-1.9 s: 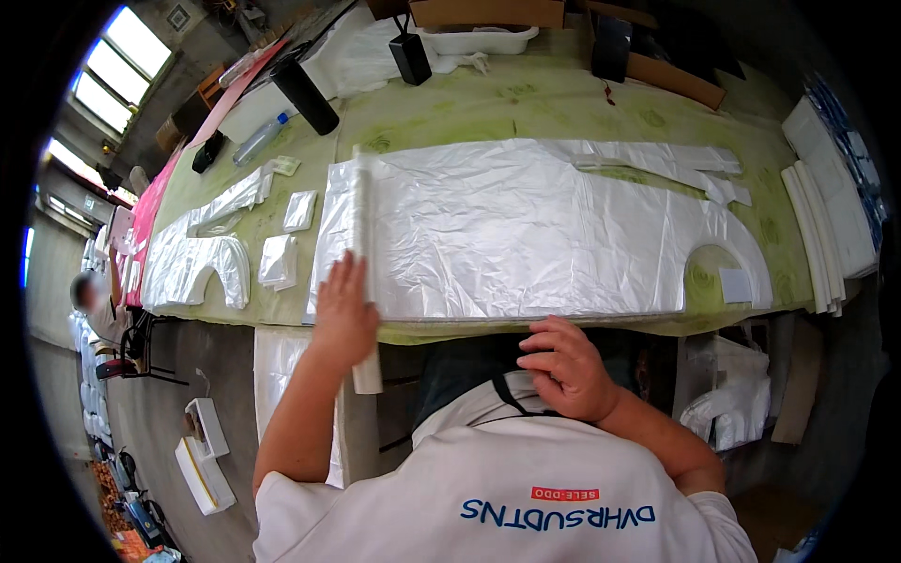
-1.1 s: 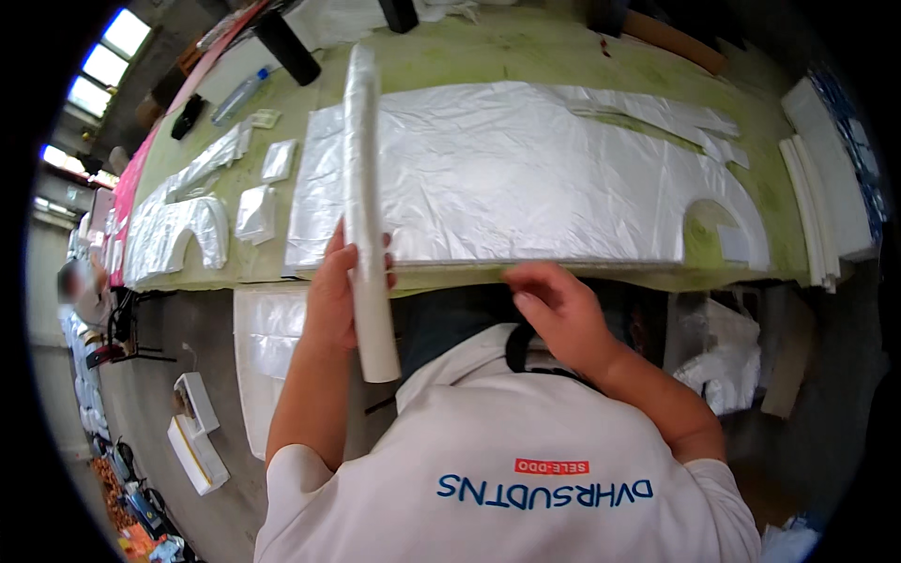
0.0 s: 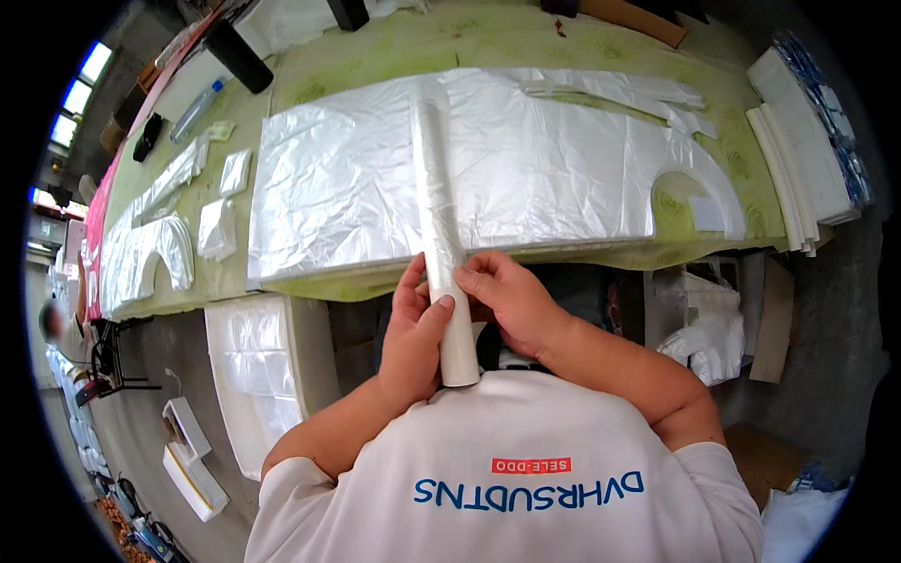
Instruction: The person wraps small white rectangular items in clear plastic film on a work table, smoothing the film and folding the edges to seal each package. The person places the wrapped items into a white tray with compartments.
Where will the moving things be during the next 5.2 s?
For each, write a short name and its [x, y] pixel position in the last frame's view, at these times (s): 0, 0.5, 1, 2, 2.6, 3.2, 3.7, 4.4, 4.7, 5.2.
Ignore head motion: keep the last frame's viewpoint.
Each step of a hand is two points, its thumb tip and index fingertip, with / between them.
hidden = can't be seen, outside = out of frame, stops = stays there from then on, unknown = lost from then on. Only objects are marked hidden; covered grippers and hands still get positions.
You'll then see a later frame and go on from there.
white rolling tube: [439, 236] [503, 229] [546, 256] [529, 239] [617, 361] [543, 178] [570, 126] stops
thin white plastic apron: [435, 197] [483, 187] [521, 219] [499, 199] [495, 189] [509, 204] [502, 219] [501, 222] [498, 181] [493, 191]
left hand: [446, 300]/[425, 262] [520, 285]/[499, 216] [440, 105]/[416, 77] [444, 111]/[432, 114] [448, 78]/[427, 80] [482, 275]/[525, 237] [499, 294]/[532, 260] [481, 254]/[493, 216] [485, 230]/[469, 182] [517, 249]/[503, 173]
right hand: [462, 268]/[457, 270] [534, 277]/[534, 256] [578, 320]/[577, 291] [554, 321]/[561, 288] [647, 436]/[655, 405] [626, 216]/[628, 178] [552, 264]/[541, 228] [530, 240]/[521, 228] [513, 207]/[519, 203] [520, 205]/[526, 182]

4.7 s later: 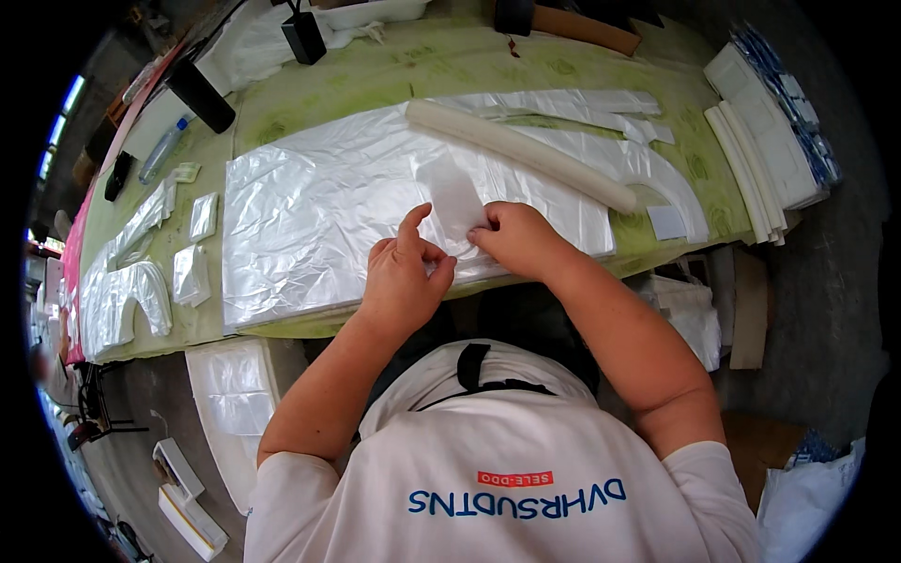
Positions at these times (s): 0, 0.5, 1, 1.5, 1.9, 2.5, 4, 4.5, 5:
thin white plastic apron: [456, 214] [452, 223] [451, 261] [457, 263] [447, 242] [452, 249] [450, 229] [453, 230] [445, 286]
left hand: [447, 264]/[428, 218] [479, 278]/[460, 205] [450, 313]/[466, 257] [433, 294]/[459, 248] [427, 257]/[409, 206] [423, 273]/[407, 212] [435, 240]/[426, 215] [459, 260]/[458, 208] [434, 298]/[451, 291]
right hand: [473, 238]/[479, 232] [479, 234]/[484, 210] [483, 301]/[483, 274] [501, 287]/[483, 264] [472, 251]/[483, 251] [479, 265]/[481, 246] [474, 239]/[482, 241] [476, 228]/[475, 209] [473, 281]/[468, 253]

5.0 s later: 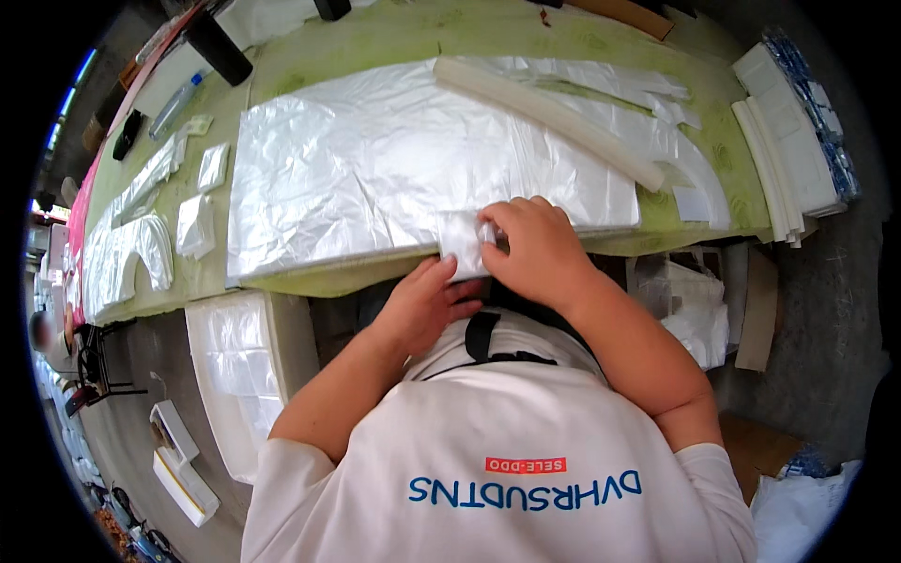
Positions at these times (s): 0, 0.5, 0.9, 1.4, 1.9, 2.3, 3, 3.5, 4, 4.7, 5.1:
white rolling tube: [555, 118] [555, 118] [555, 118] [555, 118] [555, 118] [536, 122] [487, 181] [468, 184] stops
thin white plastic apron: [463, 245] [480, 288] [464, 270] [214, 160] [217, 170] [210, 166] stops
thin white plastic apron: [476, 158] [476, 158] [476, 158] [476, 158] [476, 158] [476, 158] [476, 158] [498, 173] [514, 176] [473, 144] [394, 177]
left hand: [451, 256]/[469, 251] [446, 279]/[445, 275] [451, 298]/[452, 276] [198, 172]/[206, 155] [201, 184]/[207, 166] [263, 155]/[266, 136] [511, 187]/[530, 152] [579, 202]/[570, 190] [568, 185]/[557, 173] [438, 52]/[430, 40] [326, 142]/[324, 111]
right hand: [494, 241]/[491, 212] [497, 266]/[505, 247] [480, 282]/[490, 244] [491, 287]/[493, 258] [522, 254]/[523, 239] [602, 183]/[600, 142] [521, 293]/[531, 238] [567, 299]/[570, 276] [603, 177]/[613, 149] [630, 155]/[647, 122] [632, 154]/[643, 129]

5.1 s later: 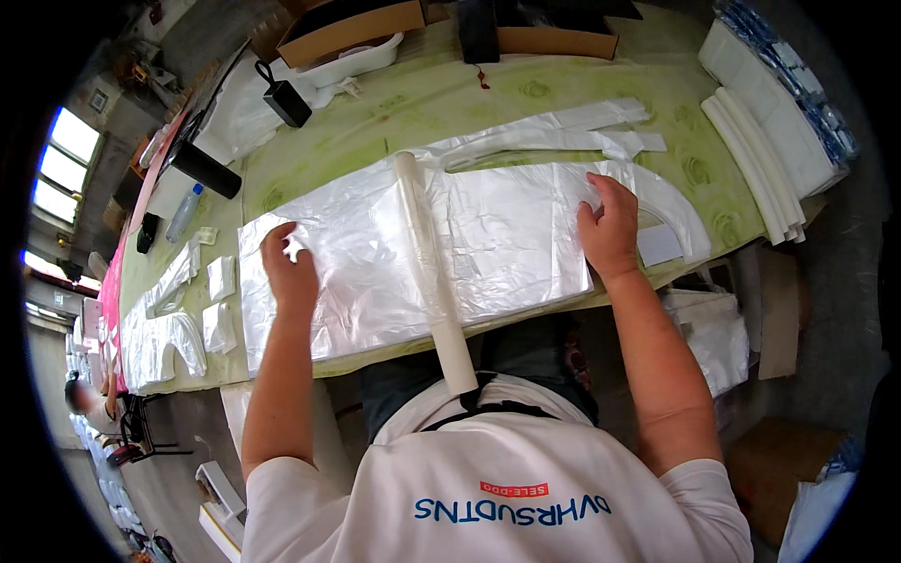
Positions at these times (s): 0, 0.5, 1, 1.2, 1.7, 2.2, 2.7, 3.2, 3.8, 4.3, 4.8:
white rolling tube: [432, 274] [443, 271] [427, 276] [406, 281] [396, 289] [403, 280] [403, 279] [341, 294] [273, 314] [352, 299] [410, 319]
thin white plastic apron: [387, 260] [401, 255] [410, 256] [406, 254] [406, 257] [411, 247] [392, 251] [340, 263] [276, 284] [357, 246] [420, 268]
left hand: [308, 253]/[300, 228] [418, 278]/[413, 239] [418, 266]/[415, 244] [404, 297]/[399, 253] [383, 304]/[378, 258] [387, 300]/[380, 256] [382, 300]/[393, 271] [340, 339]/[335, 295] [283, 350]/[245, 320] [333, 354]/[318, 307] [402, 405]/[377, 348]
right hand: [589, 207]/[593, 178] [455, 359]/[440, 334] [458, 314]/[448, 291] [427, 279]/[412, 247] [606, 120]/[625, 117] [465, 204]/[476, 169] [376, 342]/[355, 320] [403, 390]/[384, 385] [423, 385]/[405, 382] [421, 372]/[410, 348] [411, 347]/[405, 350]

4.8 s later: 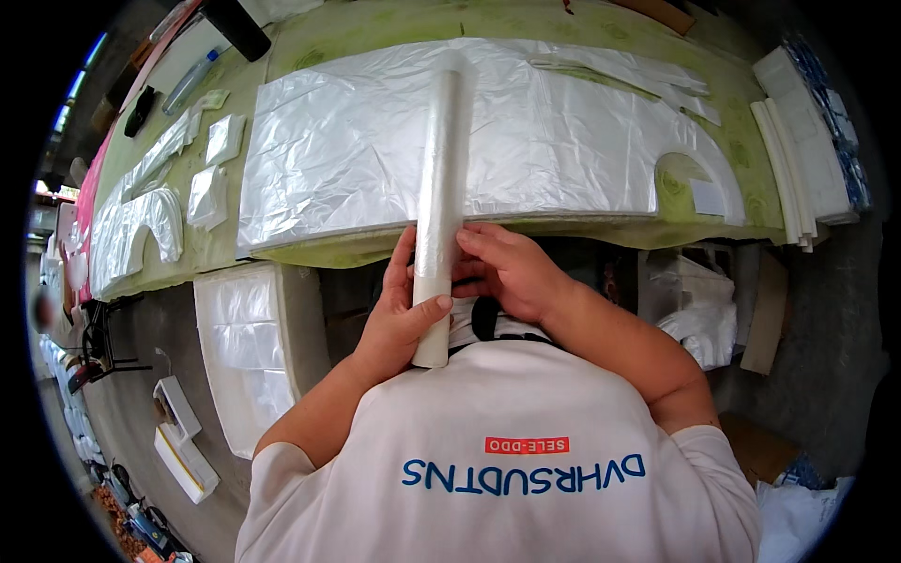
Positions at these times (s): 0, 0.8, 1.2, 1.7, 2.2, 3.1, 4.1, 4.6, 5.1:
white rolling tube: [439, 214] [486, 194] [528, 208] [544, 216] [548, 219] [569, 263] [534, 163] [579, 99] [579, 99]
thin white plastic apron: [443, 172] [469, 159] [505, 168] [521, 178] [525, 181] [504, 160] [502, 181] [495, 180] [493, 160]
left hand: [447, 296]/[413, 230] [487, 278]/[486, 265] [497, 120]/[494, 99] [470, 108]/[458, 107] [474, 118]/[456, 120] [440, 75]/[434, 80] [479, 253]/[523, 210] [475, 254]/[516, 221] [468, 196]/[449, 128]
right hand: [465, 230]/[447, 237] [513, 226]/[495, 229] [552, 265]/[548, 245] [570, 281]/[567, 255] [573, 287]/[569, 256] [592, 352]/[592, 315] [622, 202]/[621, 163] [582, 184]/[576, 142] [513, 174]/[512, 167]

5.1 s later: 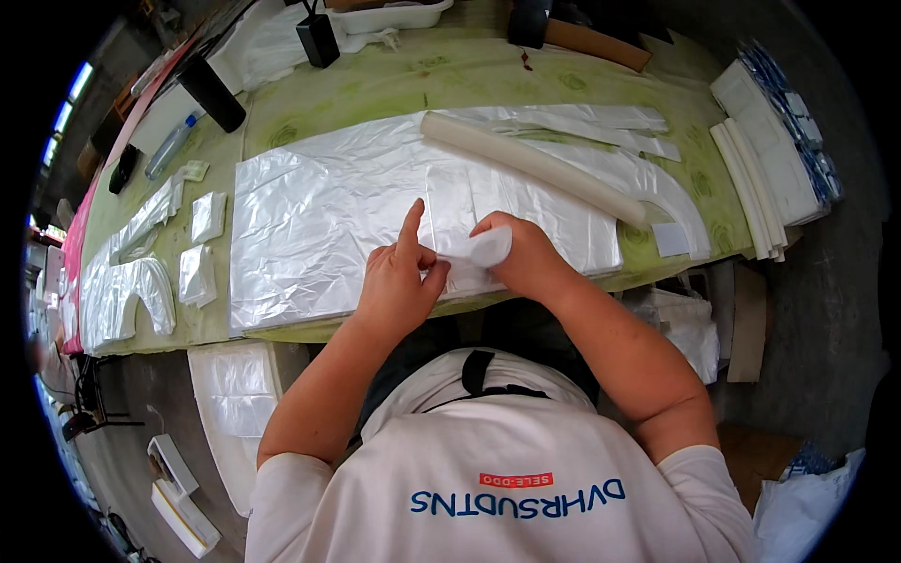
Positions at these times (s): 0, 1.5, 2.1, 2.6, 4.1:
thin white plastic apron: [462, 236] [476, 251] [480, 247] [463, 309] [208, 214]
left hand: [441, 274]/[418, 210] [457, 266]/[446, 266] [483, 283]/[483, 230] [452, 309]/[466, 305] [190, 216]/[187, 203]
right hand: [481, 249]/[480, 240] [497, 270]/[506, 267] [498, 251]/[502, 230] [490, 313]/[476, 282] [571, 236]/[572, 213]

